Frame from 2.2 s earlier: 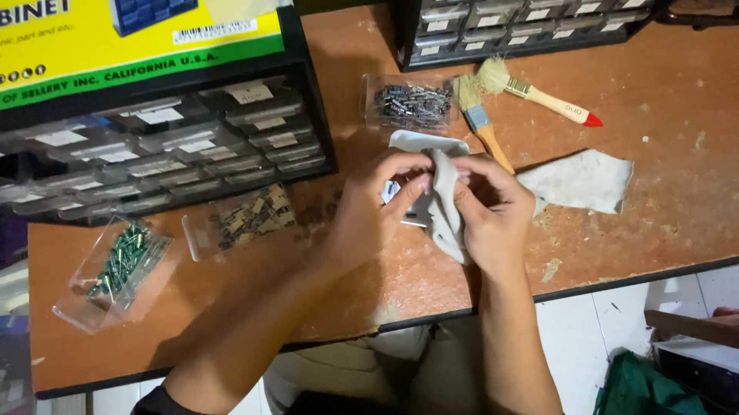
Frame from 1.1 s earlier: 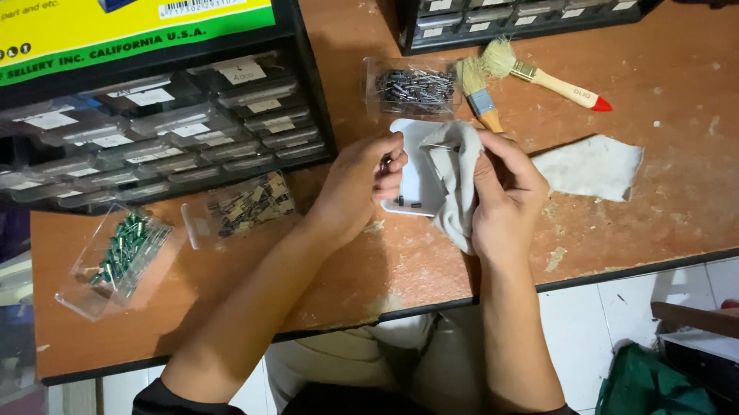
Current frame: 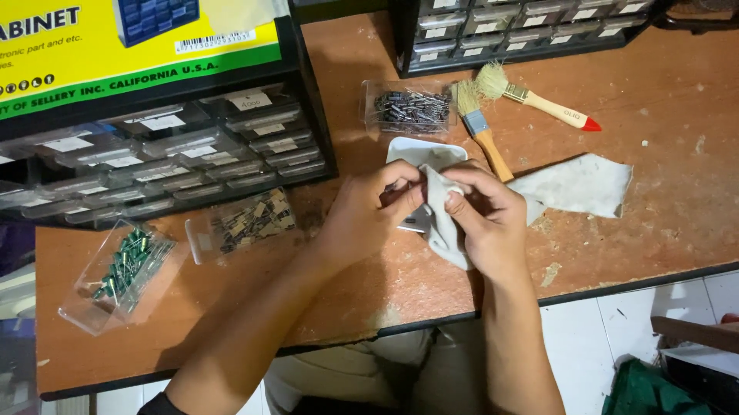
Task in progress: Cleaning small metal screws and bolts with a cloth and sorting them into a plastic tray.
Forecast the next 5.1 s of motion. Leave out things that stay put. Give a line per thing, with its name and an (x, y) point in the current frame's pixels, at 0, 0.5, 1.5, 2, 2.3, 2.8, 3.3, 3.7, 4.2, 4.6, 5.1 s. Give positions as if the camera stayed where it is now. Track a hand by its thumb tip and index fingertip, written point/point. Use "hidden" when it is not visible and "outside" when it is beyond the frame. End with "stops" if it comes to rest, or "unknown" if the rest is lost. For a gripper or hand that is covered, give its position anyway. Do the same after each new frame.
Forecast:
grey wiping cloth: (443, 217) (438, 219) (439, 221) (438, 214) (444, 210) (442, 214) (466, 197) (470, 199) (456, 191) (451, 200) (428, 185)
small dark metal part: hidden hidden hidden hidden hidden hidden hidden hidden hidden (437, 189) (416, 162)
left hand: (432, 187)/(426, 190) (423, 186)/(419, 187) (419, 189)/(419, 184) (424, 191)/(431, 177) (431, 193)/(431, 189) (433, 194)/(430, 187) (404, 142)/(395, 143) (419, 110)/(417, 91) (422, 155)/(434, 149) (435, 191)/(442, 187) (414, 166)/(415, 160)
right hand: (440, 191)/(439, 181) (427, 200)/(437, 183) (429, 203)/(432, 188) (442, 193)/(443, 173) (450, 188)/(448, 174) (441, 185)/(444, 177) (503, 174)/(502, 165) (501, 174)/(501, 165) (480, 165)/(487, 148) (470, 173)/(475, 168) (434, 184)/(437, 171)

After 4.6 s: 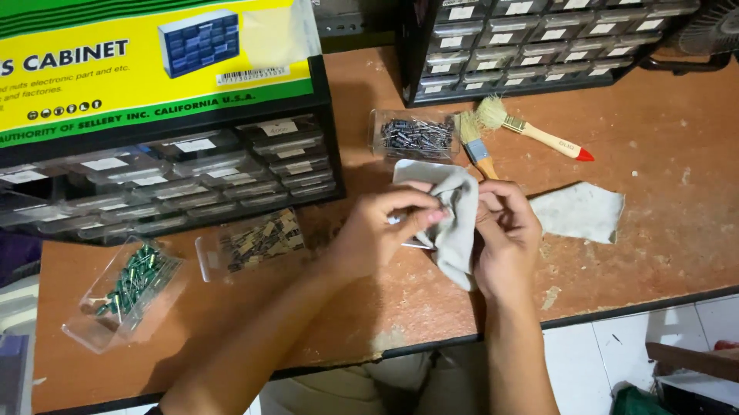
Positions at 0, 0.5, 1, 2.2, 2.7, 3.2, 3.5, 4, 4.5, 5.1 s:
grey wiping cloth: (456, 222) (435, 208) (459, 235) (440, 227) (439, 225) (442, 227) (438, 231) (441, 234) (442, 229) (444, 228)
small dark metal part: (445, 212) (425, 186) hidden hidden (441, 205) (441, 209) hidden hidden hidden hidden
left hand: (443, 214)/(449, 211) (422, 190)/(424, 184) (421, 193)/(419, 185) (440, 219)/(427, 225) (435, 209)/(430, 210) (435, 207)/(431, 205) (430, 208)/(435, 203) (432, 217)/(436, 212) (431, 209)/(435, 206) (436, 212)/(435, 203)
right hand: (474, 197)/(479, 193) (440, 207)/(443, 196) (454, 207)/(450, 205) (450, 230)/(443, 206) (446, 213)/(444, 202) (453, 214)/(457, 201) (451, 220)/(445, 214) (453, 218)/(440, 219) (452, 214)/(452, 206) (451, 216)/(458, 204)

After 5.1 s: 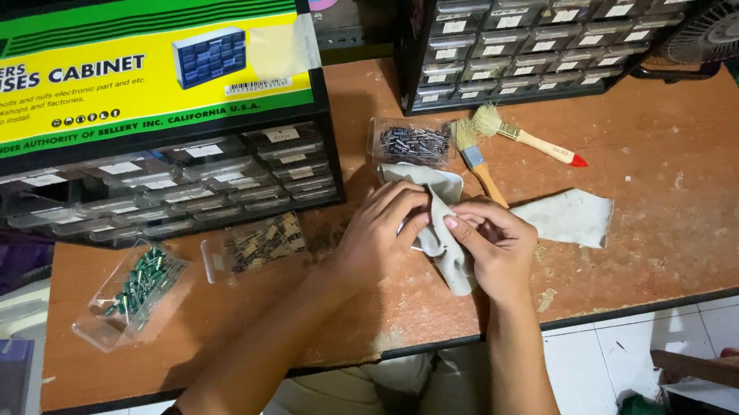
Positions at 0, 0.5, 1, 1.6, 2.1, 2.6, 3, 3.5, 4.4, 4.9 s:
grey wiping cloth: (441, 231) (441, 227) (441, 229) (448, 224) (450, 225) (456, 223) (503, 213) (492, 212) (475, 208) (454, 216)
small dark metal part: hidden hidden hidden hidden hidden hidden hidden hidden (428, 193) (432, 211)
left hand: (432, 214)/(431, 206) (431, 212)/(433, 203) (433, 216)/(429, 190) (443, 224)/(439, 210) (439, 224)/(443, 213) (438, 214)/(437, 210) (422, 148)/(418, 147) (427, 195)/(420, 199) (416, 205)/(414, 202) (428, 221)/(441, 203)
right hand: (447, 219)/(454, 207) (446, 216)/(468, 200) (444, 216)/(459, 207) (453, 223)/(471, 207) (458, 219)/(478, 208) (476, 204)/(495, 191) (559, 205)/(580, 210) (535, 195)/(559, 202) (513, 197)/(538, 203) (458, 205)/(473, 182)

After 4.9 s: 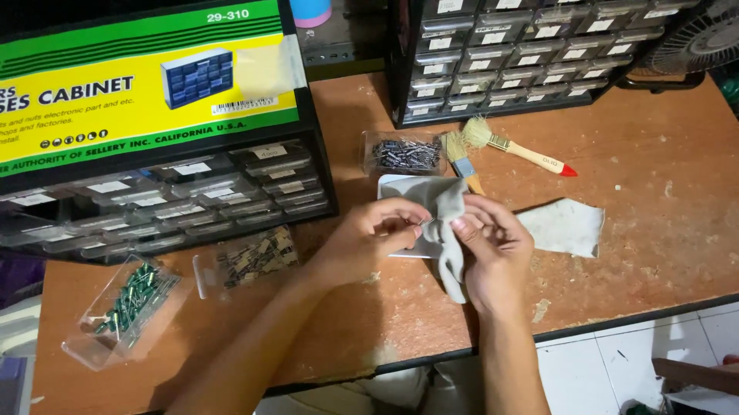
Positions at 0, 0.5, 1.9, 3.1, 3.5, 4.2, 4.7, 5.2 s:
left hand: (419, 234)/(432, 215) (410, 215)/(423, 198) (419, 220)/(417, 222) (420, 228)/(416, 226) (412, 220)/(410, 220) (420, 227)/(419, 222) (429, 237)/(425, 220) (430, 230)/(431, 224)
right hand: (450, 217)/(464, 195) (453, 220)/(461, 204) (431, 231)/(432, 218) (432, 229)/(435, 219) (426, 229)/(435, 219) (423, 226)/(430, 223) (438, 226)/(442, 219) (444, 217)/(443, 208)

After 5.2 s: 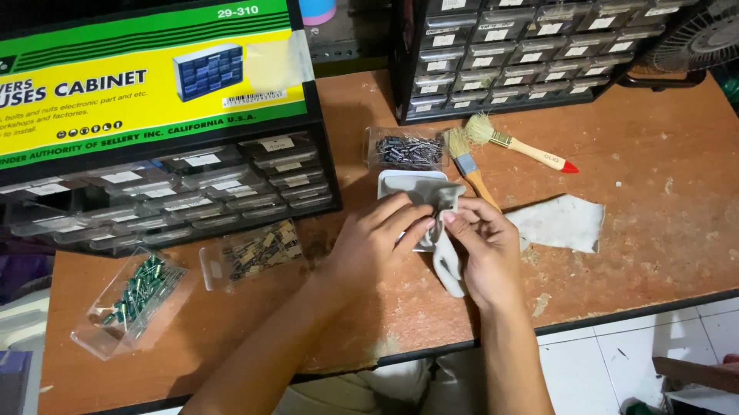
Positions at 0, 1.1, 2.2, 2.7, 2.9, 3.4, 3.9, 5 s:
grey wiping cloth: (443, 231) (474, 221) (444, 226) (433, 226) (438, 228) (440, 230) (435, 229) (434, 228)
small dark metal part: hidden hidden (416, 215) (425, 213) (428, 211) (434, 217) hidden hidden
left hand: (431, 222)/(432, 216) (415, 162)/(415, 154) (405, 209)/(402, 178) (419, 216)/(412, 196) (422, 219)/(425, 209) (422, 225)/(424, 217) (426, 225)/(421, 215) (419, 224)/(417, 213)
right hand: (445, 210)/(444, 201) (511, 201)/(507, 200) (440, 217)/(446, 210) (426, 225)/(433, 210) (437, 219)/(442, 207) (447, 216)/(446, 208) (435, 219)/(431, 216) (427, 223)/(435, 216)

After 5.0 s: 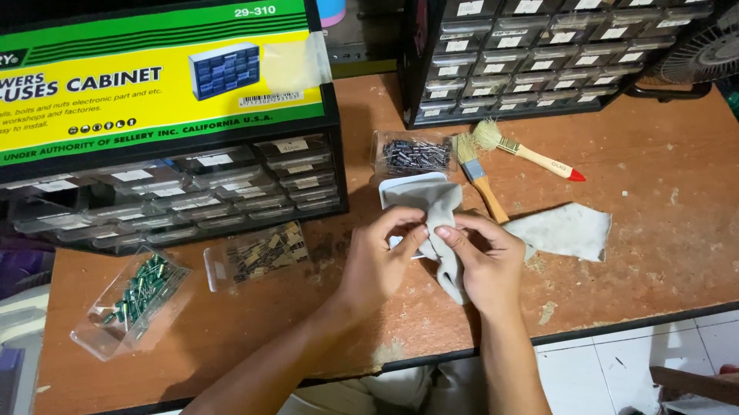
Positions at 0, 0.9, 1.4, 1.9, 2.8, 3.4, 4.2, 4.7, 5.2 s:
grey wiping cloth: (442, 234) (446, 235) (448, 237) (440, 233) (440, 238) (446, 234) (472, 227) (473, 229) (447, 229)
small dark metal part: hidden hidden (436, 218) (428, 211) (440, 222) (448, 229) hidden hidden hidden
left hand: (427, 230)/(425, 218) (428, 220)/(426, 212) (421, 216)/(419, 208) (424, 216)/(422, 207) (434, 226)/(431, 219) (441, 234)/(441, 227) (421, 146)/(414, 146) (438, 197)/(437, 195) (430, 219)/(435, 211)
right hand: (435, 229)/(444, 222) (435, 230)/(444, 213) (452, 218)/(452, 215) (428, 229)/(432, 223) (433, 240)/(439, 228) (446, 236)/(450, 224) (498, 216)/(503, 208) (492, 210)/(492, 201) (434, 241)/(466, 193)

